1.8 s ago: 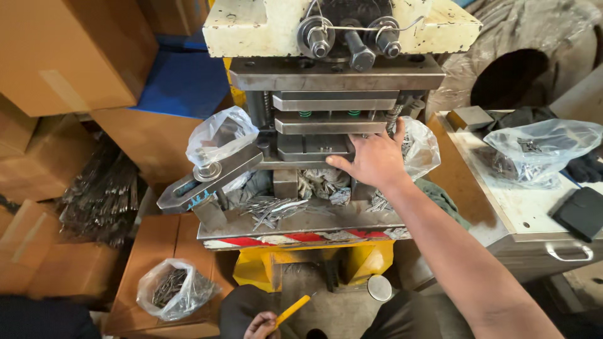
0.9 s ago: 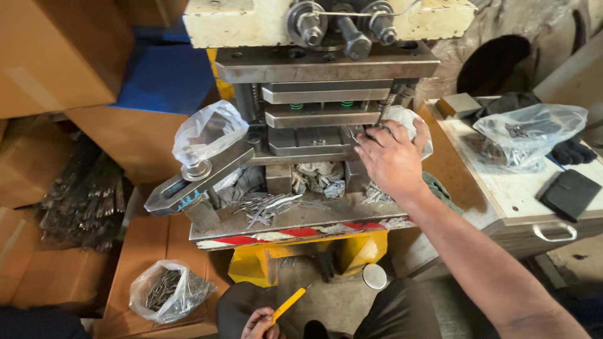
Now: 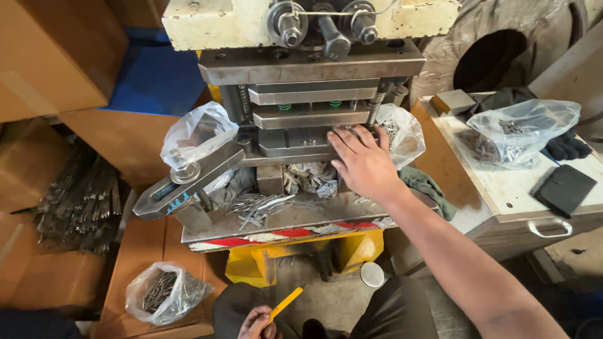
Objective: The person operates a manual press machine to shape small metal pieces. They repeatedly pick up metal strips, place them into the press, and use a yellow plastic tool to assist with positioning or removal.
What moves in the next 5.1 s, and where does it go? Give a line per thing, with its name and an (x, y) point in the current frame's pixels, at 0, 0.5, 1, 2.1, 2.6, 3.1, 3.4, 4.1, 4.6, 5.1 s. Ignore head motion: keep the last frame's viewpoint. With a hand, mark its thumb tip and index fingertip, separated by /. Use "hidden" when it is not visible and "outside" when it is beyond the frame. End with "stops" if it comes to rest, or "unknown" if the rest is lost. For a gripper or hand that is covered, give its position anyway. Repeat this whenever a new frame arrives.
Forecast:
small thin metal strip: (383, 146) (334, 136) hidden hidden hidden hidden hidden hidden (314, 200) (321, 194)
right hand: (337, 163)/(333, 136) (345, 146)/(342, 141) (333, 157)/(337, 137) (304, 137)/(330, 111) (300, 144)/(328, 108) (302, 152)/(330, 118) (309, 182)/(312, 160) (310, 210)/(314, 208) (321, 204)/(322, 197) (324, 207)/(317, 185)

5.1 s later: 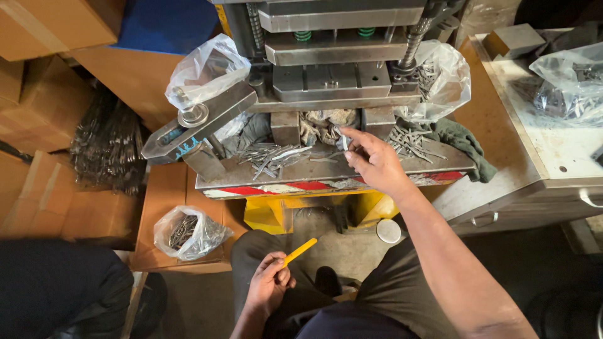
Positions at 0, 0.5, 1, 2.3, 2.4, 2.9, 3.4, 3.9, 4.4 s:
yellow plastic utility knife: (298, 252) (298, 251) (307, 241) (308, 239) (307, 240) stops
small thin metal strip: (344, 141) (342, 153) hidden hidden hidden (305, 56) (310, 62) (312, 55) hidden
left hand: (281, 261)/(282, 257) (280, 259)/(282, 255) (290, 251)/(293, 249) (292, 250)/(294, 247) (291, 250)/(294, 247) (286, 252)/(289, 249) stops
right hand: (346, 156)/(340, 130) (349, 154)/(353, 150) (352, 137)/(349, 132) (307, 63)/(324, 41) (309, 65)/(326, 38) (307, 62)/(327, 39) (309, 73)/(327, 44) (315, 68)/(334, 39) (325, 71)/(355, 51)

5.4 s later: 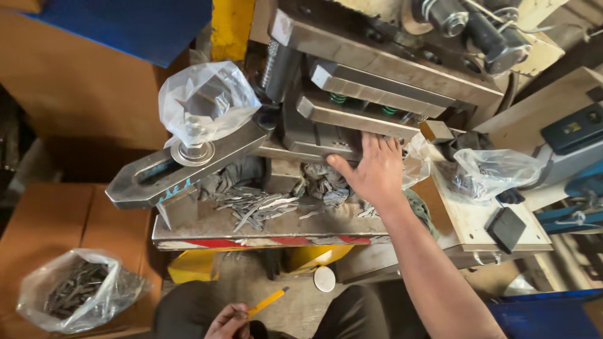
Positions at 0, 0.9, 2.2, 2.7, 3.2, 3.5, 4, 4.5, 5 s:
small thin metal strip: hidden hidden hidden hidden (373, 188) hidden hidden hidden (326, 122)
right hand: (328, 158)/(366, 124) (369, 174)/(372, 164) (349, 247)/(360, 228) (368, 236)/(371, 232) (369, 217)/(378, 204) (332, 164)/(359, 128) (327, 144)/(351, 116) (326, 141)/(349, 114) (329, 136)/(349, 114)

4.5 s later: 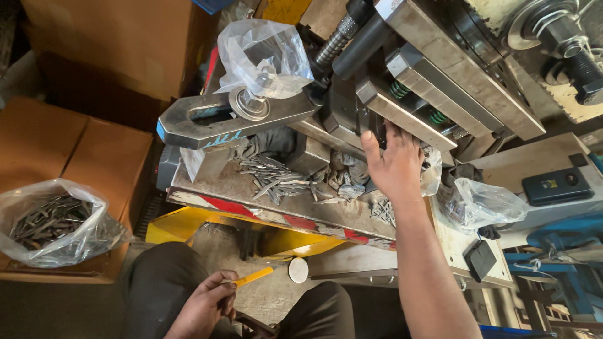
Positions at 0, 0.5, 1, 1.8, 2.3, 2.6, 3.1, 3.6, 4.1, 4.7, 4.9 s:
yellow plastic utility knife: (252, 278) (252, 277) (252, 277) (250, 277) (250, 279) (250, 279) (251, 274) (435, 242) (446, 215) (447, 212) (443, 211)
left hand: (231, 287)/(235, 280) (231, 287)/(236, 280) (232, 287)/(236, 281) (229, 286)/(233, 280) (228, 287)/(233, 281) (229, 288)/(234, 282) (225, 297)/(231, 282) (359, 212)/(361, 205) (389, 134)/(384, 111) (383, 134)/(375, 109) (383, 135)/(375, 107)
right hand: (365, 135)/(389, 115) (369, 131)/(389, 115) (367, 130)/(391, 114) (369, 137)/(396, 118) (362, 144)/(394, 118) (364, 143)/(394, 115) (363, 213)/(388, 181) (431, 240)/(413, 235) (444, 208)/(443, 206) (446, 206)/(441, 206) (441, 206)/(437, 206)

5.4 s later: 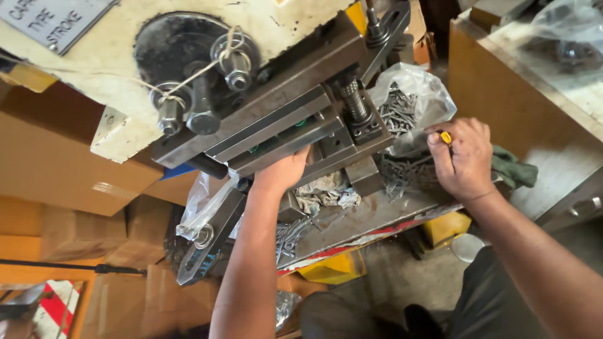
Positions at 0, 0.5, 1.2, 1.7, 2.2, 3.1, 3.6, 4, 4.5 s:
yellow plastic utility knife: (446, 137) (418, 248) (352, 286) (358, 284) (353, 284) (345, 284) stops
left hand: (311, 139)/(303, 125) (358, 299)/(332, 266) (369, 308)/(373, 310) (373, 304)/(379, 306) (368, 308)/(373, 310) (359, 306)/(365, 308) (359, 305)/(366, 308) (356, 308)/(363, 311) (356, 303)/(362, 306)
right hand: (430, 137)/(431, 134) (417, 228)/(401, 216) (285, 197)/(283, 156) (284, 185)/(284, 150) (281, 179)/(286, 139) (299, 175)/(300, 124) (303, 178)/(299, 124) (305, 174)/(306, 119) (298, 175)/(297, 126)

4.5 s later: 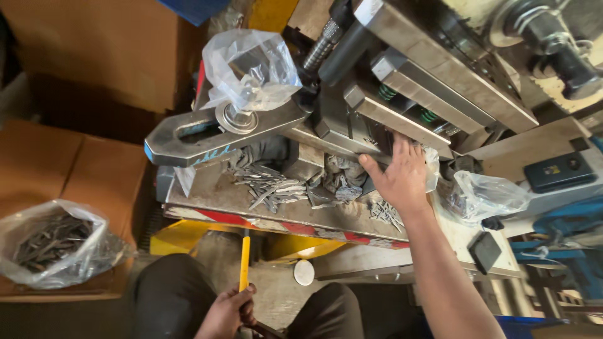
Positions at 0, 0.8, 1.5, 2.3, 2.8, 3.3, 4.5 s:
yellow plastic utility knife: (245, 264) (231, 277) (235, 281) (236, 295) (229, 291) (377, 153) (361, 138)
left hand: (250, 288)/(252, 293) (234, 305)/(236, 306) (239, 314)/(242, 308) (228, 318)/(237, 311) (233, 303)/(237, 294) (366, 160)/(360, 151) (354, 140)/(353, 135)
right hand: (362, 159)/(397, 128) outside outside outside (314, 316)/(313, 311) (378, 231)/(377, 233) (375, 228)/(374, 227)

